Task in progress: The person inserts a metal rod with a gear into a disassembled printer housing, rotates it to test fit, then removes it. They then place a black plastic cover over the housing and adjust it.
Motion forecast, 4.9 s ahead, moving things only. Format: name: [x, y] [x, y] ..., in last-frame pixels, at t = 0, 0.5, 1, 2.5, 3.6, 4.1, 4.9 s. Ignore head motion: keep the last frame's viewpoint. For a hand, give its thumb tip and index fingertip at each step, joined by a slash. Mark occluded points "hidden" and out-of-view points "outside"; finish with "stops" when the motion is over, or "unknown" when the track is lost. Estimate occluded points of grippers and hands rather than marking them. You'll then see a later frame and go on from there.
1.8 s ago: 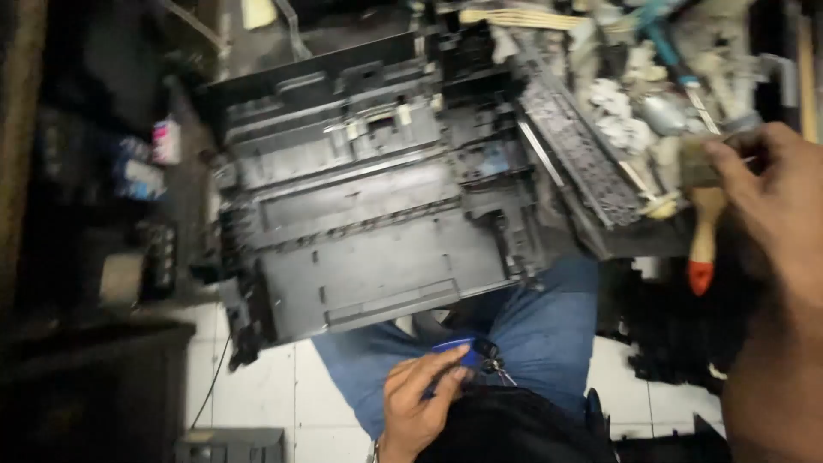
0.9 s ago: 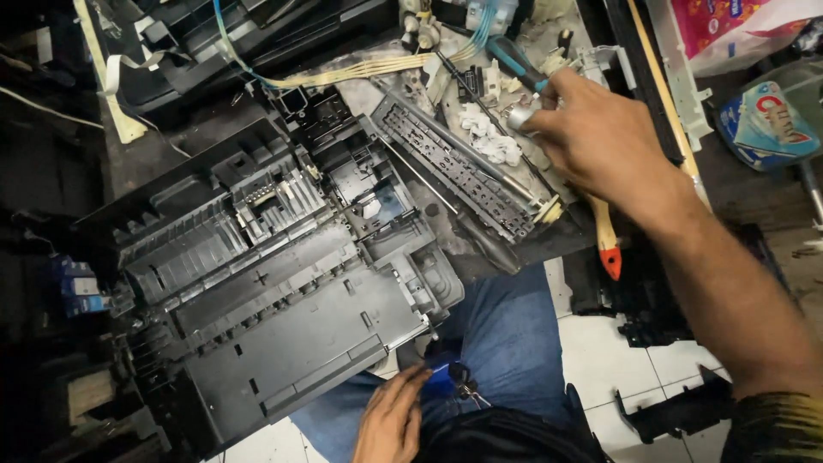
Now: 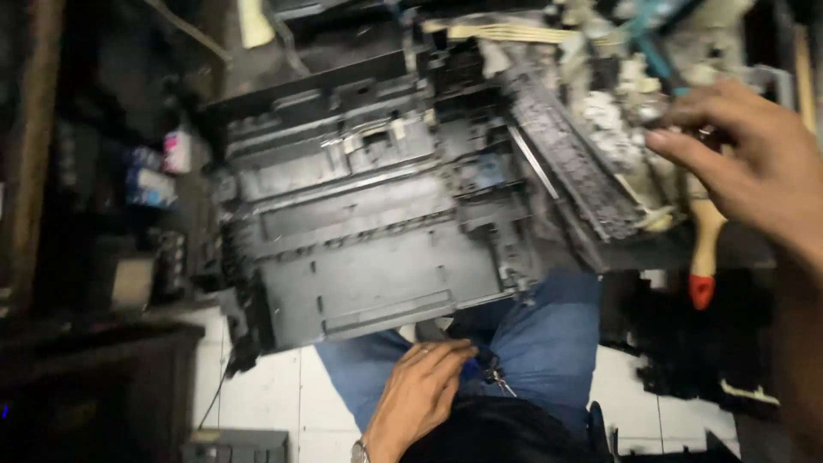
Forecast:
small white plastic bushing: [656, 123] [451, 163] [434, 158] hidden [521, 134] [641, 151] [631, 168]
left hand: [453, 370]/[476, 352] [414, 352]/[426, 334] [395, 347]/[405, 331] [396, 352]/[406, 338] [397, 347]/[407, 335] [418, 348]/[426, 332] [417, 347]/[427, 332]
right hand: [652, 140]/[657, 130] [449, 154]/[478, 164] [431, 156]/[441, 169] [457, 144]/[489, 140] [527, 145]/[538, 132] [650, 161]/[653, 137] [632, 174]/[642, 160]

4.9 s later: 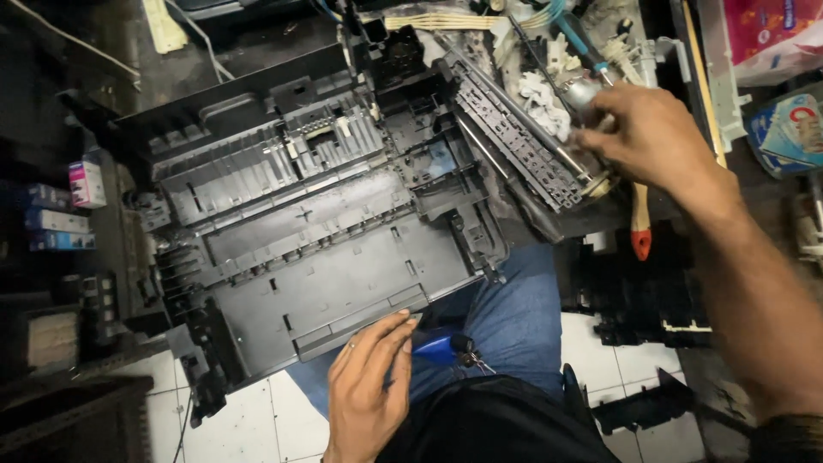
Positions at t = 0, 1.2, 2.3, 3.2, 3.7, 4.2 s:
gray metal roller rod with cream gear: [519, 112] [519, 112] [498, 187] [581, 186] [591, 277] [563, 284]
left hand: [406, 342]/[414, 324] [395, 428]/[397, 446] [329, 409]/[263, 311] [431, 349]/[354, 264] [435, 309]/[404, 280] [408, 308]/[370, 296]
right hand: [577, 141]/[583, 127] [460, 137]/[455, 148] [423, 279]/[400, 261] [507, 274]/[457, 265] [532, 302]/[504, 282] [526, 307]/[515, 300]

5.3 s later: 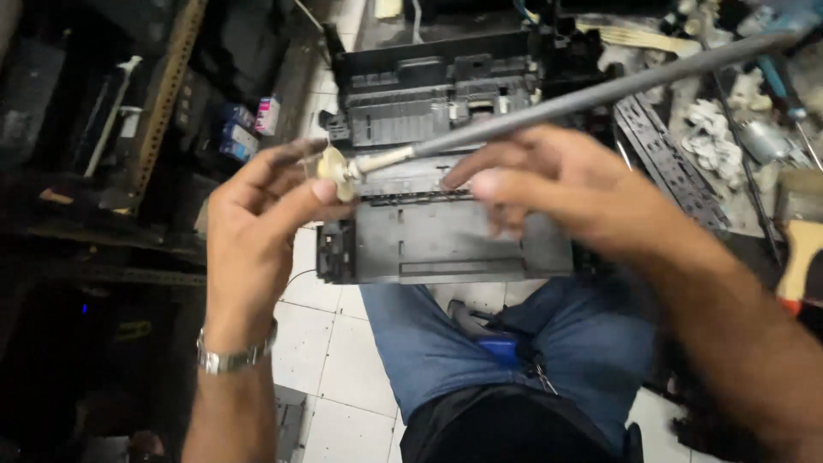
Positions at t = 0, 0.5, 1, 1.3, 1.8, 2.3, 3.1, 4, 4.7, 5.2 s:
gray metal roller rod with cream gear: [559, 107] [388, 123] [418, 135] [420, 139] [428, 147] stops
small white plastic bushing: hidden hidden hidden hidden hidden hidden [736, 185] [697, 177] [559, 133] [549, 135]
left hand: [334, 186]/[326, 150] [239, 156]/[240, 131] [300, 155]/[303, 140] [306, 153]/[310, 139] [316, 154]/[316, 136] [320, 154]/[319, 138] [316, 150]/[317, 142] [318, 146]/[319, 133] [322, 149]/[321, 136] [323, 153]/[320, 135]
right hand: [479, 189]/[453, 174] [686, 169]/[667, 141] [721, 201]/[697, 186] [684, 192]/[657, 179] [627, 153]/[615, 142] [765, 124]/[785, 114] [734, 194]/[747, 181] [705, 195]/[708, 180] [566, 135]/[568, 120] [552, 134]/[556, 127]

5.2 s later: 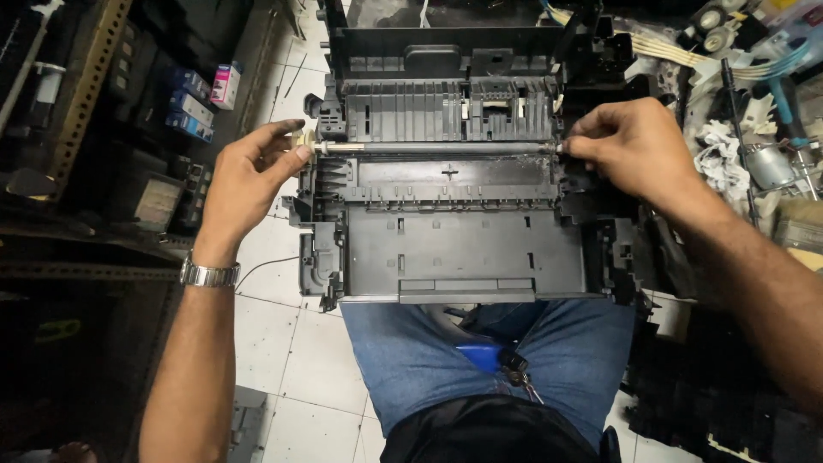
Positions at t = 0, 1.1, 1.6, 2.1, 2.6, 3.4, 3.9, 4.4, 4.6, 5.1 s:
left hand: [309, 151]/[303, 127] [305, 158]/[295, 130] [309, 162]/[299, 132] [313, 155]/[303, 128] [312, 162]/[299, 131] [300, 137]/[302, 120] [311, 142]/[306, 123] [313, 156]/[299, 125] [311, 159]/[288, 130] [307, 153]/[286, 135]

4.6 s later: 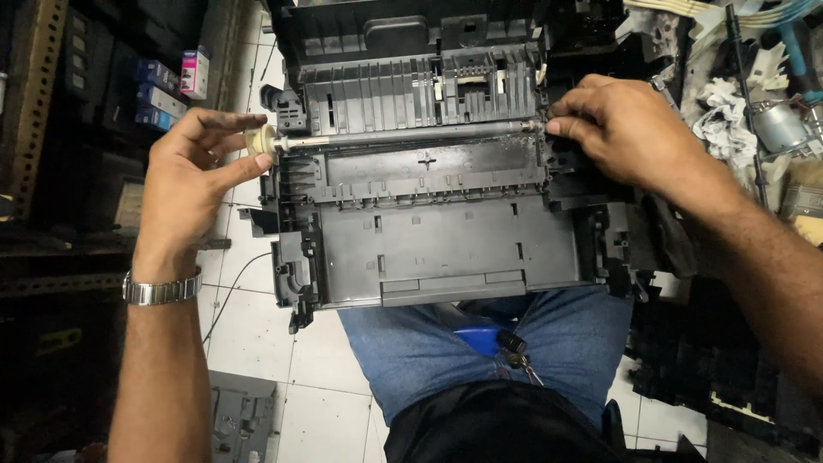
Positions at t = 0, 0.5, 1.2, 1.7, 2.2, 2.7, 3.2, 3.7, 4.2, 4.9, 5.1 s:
gray metal roller rod with cream gear: [401, 135] [401, 135] [404, 135] [404, 135] [404, 137] [407, 137] [404, 139] [416, 140] [416, 141] [423, 138] [423, 138]
left hand: [271, 162]/[240, 132] [266, 155]/[239, 138] [265, 142]/[250, 124] [269, 149]/[244, 127] [265, 135]/[256, 122] [269, 141]/[257, 115] [456, 143]/[450, 143] [478, 137]/[470, 155] [469, 136]/[472, 133] [492, 122]/[481, 145] [493, 122]/[482, 141]

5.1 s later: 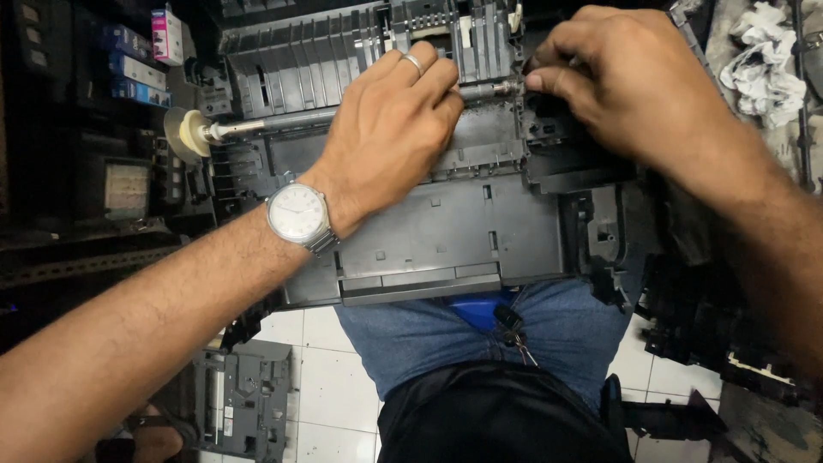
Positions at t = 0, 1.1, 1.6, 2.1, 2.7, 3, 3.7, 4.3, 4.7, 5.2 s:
gray metal roller rod with cream gear: [358, 112] [356, 115] [346, 115] [343, 114] [342, 108] [342, 108] [336, 107] stops
small white plastic bushing: [525, 81] [528, 88] [523, 87] [529, 81] [528, 84] [528, 83] [541, 81] [595, 110] [599, 114] [547, 74]
left hand: [443, 85]/[431, 111] [439, 87]/[428, 117] [436, 103]/[433, 96] [269, 121]/[274, 129] [284, 98]/[285, 114] [276, 114]/[288, 119] [263, 116]/[279, 120] stops
right hand: [529, 81]/[544, 67] [532, 103]/[544, 71] [530, 88]/[532, 71] [535, 93]/[545, 71] [535, 100]/[542, 72] [534, 99]/[541, 67] [545, 107]/[551, 67] [588, 144]/[609, 97] [593, 149]/[603, 91] [556, 91]/[568, 62]

